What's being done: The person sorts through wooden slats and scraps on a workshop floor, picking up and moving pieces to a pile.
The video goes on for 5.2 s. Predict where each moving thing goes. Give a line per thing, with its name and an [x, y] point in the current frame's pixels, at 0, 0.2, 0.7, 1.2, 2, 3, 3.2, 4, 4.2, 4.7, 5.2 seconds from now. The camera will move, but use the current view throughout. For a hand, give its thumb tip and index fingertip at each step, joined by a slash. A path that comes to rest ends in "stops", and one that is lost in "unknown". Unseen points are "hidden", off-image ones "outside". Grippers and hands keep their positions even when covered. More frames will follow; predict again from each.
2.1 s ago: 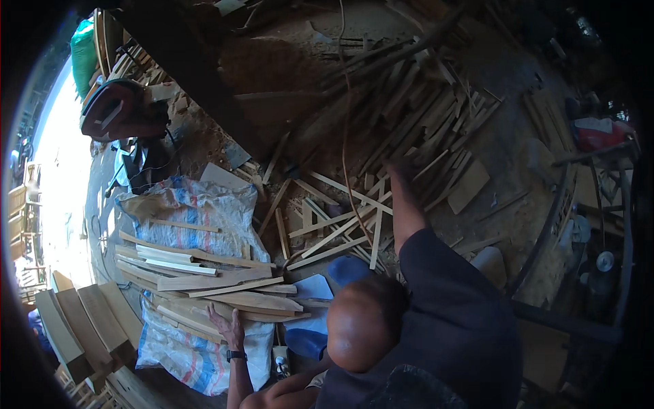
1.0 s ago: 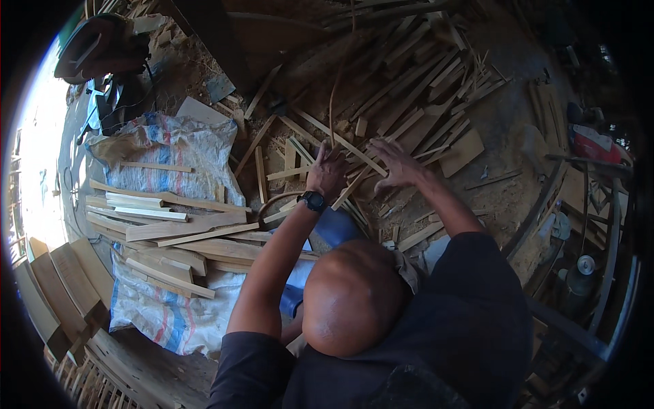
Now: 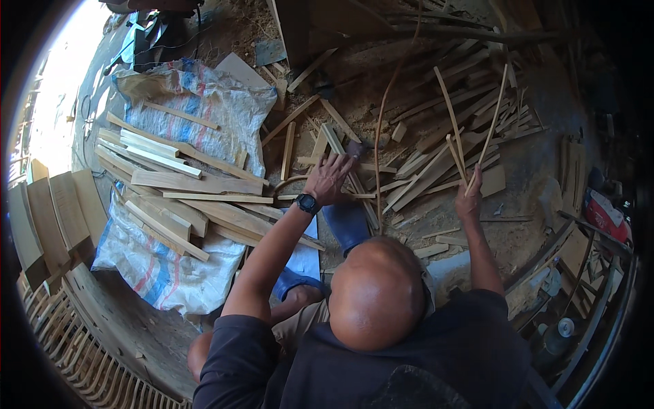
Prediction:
bunch of thin pale slats: [465, 133] [423, 151] [438, 149] [425, 132] [288, 144] [188, 198] stops
bunch of short pale slats: [335, 145] [328, 144] [318, 164] [314, 176] [175, 208] [168, 202] stops
bundle of long curved slats: hidden hidden hidden hidden hidden [463, 80] [463, 80] [462, 76] [472, 110] [453, 136] [464, 143]
left hand: [345, 193]/[353, 157] [343, 198]/[354, 167] [345, 201]/[339, 180] [342, 212]/[343, 195] [194, 211]/[197, 212] [187, 238]/[166, 222] [188, 251]/[167, 233] [189, 236]/[169, 215] [194, 235]/[175, 213] [194, 238]/[173, 219] [191, 252]/[168, 238]
right hand: [462, 183]/[479, 164] [423, 197]/[444, 170] [423, 192]/[431, 187] [406, 157]/[418, 158] [300, 191]/[297, 172] [439, 82]/[462, 99] [431, 68]/[461, 86] [445, 80]/[470, 87] [458, 125]/[480, 118] [436, 150]/[472, 147] [457, 182]/[474, 169]

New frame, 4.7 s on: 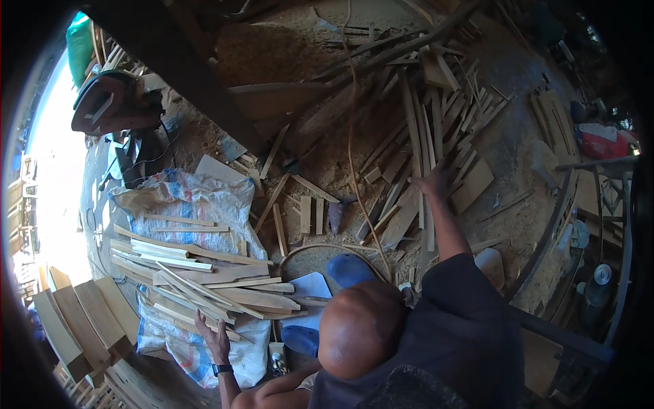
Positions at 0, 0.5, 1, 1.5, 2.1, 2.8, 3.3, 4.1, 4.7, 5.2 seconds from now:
bundle of long curved slats: [422, 158] [437, 158] [425, 166] [203, 263] [186, 305] stops
wide wavy-edged plank: [405, 213] [405, 213] [405, 213] [405, 213] [405, 213] [405, 213] [405, 213] [443, 183] [437, 169] [251, 306]
left hand: [221, 324]/[197, 310] [221, 335]/[198, 328] [223, 305]/[203, 309] [218, 299]/[209, 296] [210, 308]/[193, 314] [199, 351]/[196, 344] [205, 345]/[202, 338] [215, 341]/[208, 334] [212, 320]/[208, 309] [227, 318]/[217, 296]
right hand: [412, 178]/[446, 159] [445, 197]/[457, 178] [448, 225]/[449, 196] [272, 285]/[244, 260] [261, 320]/[249, 304] [429, 200]/[432, 200] [438, 173]/[459, 183] [430, 184]/[454, 184] [439, 152]/[439, 146] [291, 237]/[308, 159]

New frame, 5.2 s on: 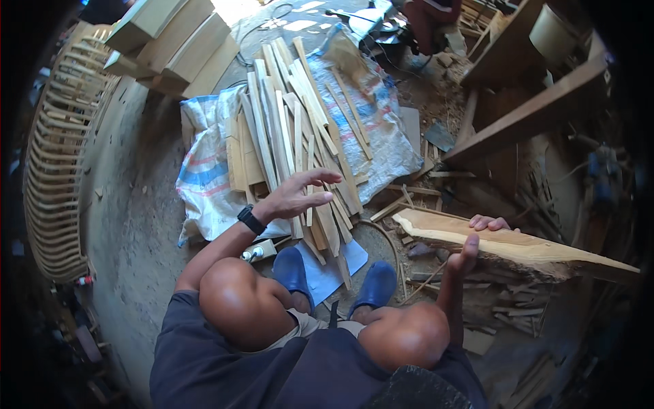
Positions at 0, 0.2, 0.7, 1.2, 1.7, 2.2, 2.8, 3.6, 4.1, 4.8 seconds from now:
wide wavy-edged plank: [501, 245] [473, 182] [335, 145] [361, 153] stops
thick long wooden beam: hidden hidden hidden [493, 202] [493, 202] [499, 207] [500, 226] [478, 238] [491, 258] [484, 254]
orange power cord: [463, 239] [463, 239] [463, 239] [463, 239] [463, 239] [463, 239] [463, 239] [463, 239] [472, 263] [471, 262]
left hand: [332, 199]/[340, 178] [334, 201]/[342, 184] [286, 168]/[283, 149] [276, 172]/[279, 163] [230, 181]/[229, 172] [239, 192]/[241, 176] [244, 199]/[246, 184] [312, 198]/[321, 181] [415, 286]/[427, 282] [410, 306]/[420, 304]
right hand: [473, 235]/[519, 223] [402, 213]/[444, 183] [328, 162]/[347, 138] [504, 227]/[507, 227] [498, 211]/[509, 209] [506, 190]/[518, 189] [498, 234]/[504, 230] [476, 245]/[478, 226] [489, 261]/[490, 253] [483, 261]/[484, 254]

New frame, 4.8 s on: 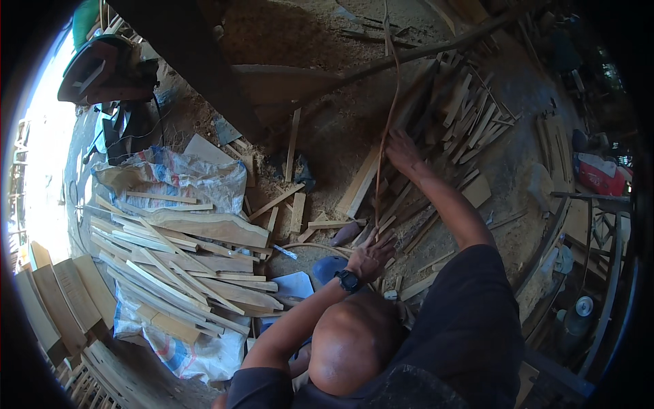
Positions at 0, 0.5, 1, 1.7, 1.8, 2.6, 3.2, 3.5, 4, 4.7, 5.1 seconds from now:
bundle of long curved slats: [166, 297] [166, 297] [166, 297] [166, 297] [166, 297] [166, 297] [166, 297] [148, 294] [157, 301] stops
thick long wooden beam: [380, 148] [375, 155] [408, 155] [368, 170] [361, 174] [256, 268] [179, 223] [176, 213] [187, 206] stops
long tapered plank: hidden hidden hidden hidden hidden hidden hidden hidden [169, 282] [191, 283] [187, 304]
orange power cord: [380, 164] [343, 170] stops
left hand: [379, 259]/[385, 246] [362, 260]/[360, 257] [355, 252]/[357, 245] [343, 239]/[337, 236] [337, 247]/[328, 237] [260, 368]/[252, 366] [196, 285]/[207, 283] [189, 304]/[176, 300] [180, 316]/[175, 318] [184, 290]/[188, 287] [173, 309]/[180, 297]
right hand: [389, 150]/[383, 144] [379, 163]/[386, 150] [406, 174]/[387, 169] [385, 155]/[362, 155] [379, 158]/[357, 157] [291, 295]/[284, 282] [178, 264]/[157, 238] [196, 268]/[180, 247] [250, 296]/[215, 290] [234, 294]/[204, 278] [233, 289]/[215, 278]

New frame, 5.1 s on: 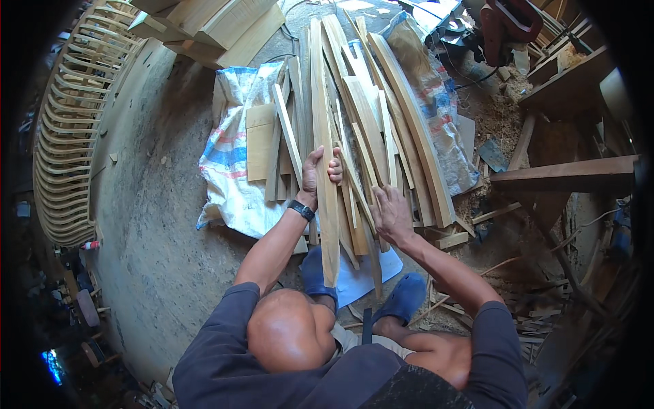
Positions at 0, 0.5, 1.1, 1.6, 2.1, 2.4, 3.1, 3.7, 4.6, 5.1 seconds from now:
bunch of thin pale slats: [368, 164] [380, 152] [401, 151] [416, 153] stops
long tapered plank: [324, 158] [322, 162] [327, 160] [351, 150] [384, 148] stops
pair of dark and pale slats: hidden hidden hidden hidden hidden hidden [538, 302] [544, 291] [500, 298] [496, 327]
left hand: [320, 146]/[337, 150] [322, 149]/[336, 152] [329, 152]/[339, 155] [358, 153]/[344, 149] [319, 168]/[318, 161] [329, 164]/[329, 162] [347, 217]/[342, 205] [355, 212]/[349, 202] [350, 215]/[347, 204] [354, 223]/[354, 214]
right hand: [372, 209]/[378, 187] [400, 196]/[404, 177] [405, 175]/[412, 168] [380, 212]/[384, 203] [494, 267]/[500, 269] [510, 300]/[507, 320] [536, 289]/[555, 290] [534, 291]/[543, 299] [459, 329]/[477, 317] [434, 362]/[458, 362]

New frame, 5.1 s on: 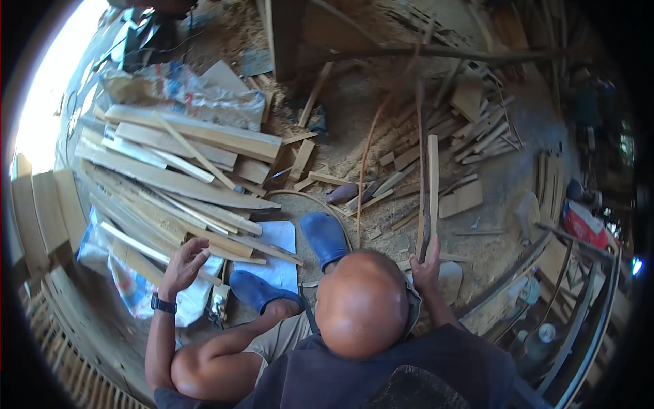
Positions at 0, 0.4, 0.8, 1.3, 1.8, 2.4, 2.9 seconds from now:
pair of dark and pale slats: [428, 184] [333, 182] [167, 213] [167, 206] stops
flat brown wooden slat: hidden [449, 157] [449, 157] [449, 157] [437, 135] [429, 138] [450, 153]
left hand: [208, 253]/[208, 242] [224, 274]/[227, 260] [190, 251]/[189, 249] [188, 247]/[175, 229] [179, 248]/[172, 249] [173, 247]/[167, 253] [183, 246]/[179, 258]
right hand: [414, 257]/[437, 235] [377, 255]/[387, 225] [194, 239]/[179, 204] [427, 120]/[452, 135] [416, 117]/[446, 130] [427, 129]/[448, 143] [430, 143]/[427, 145]

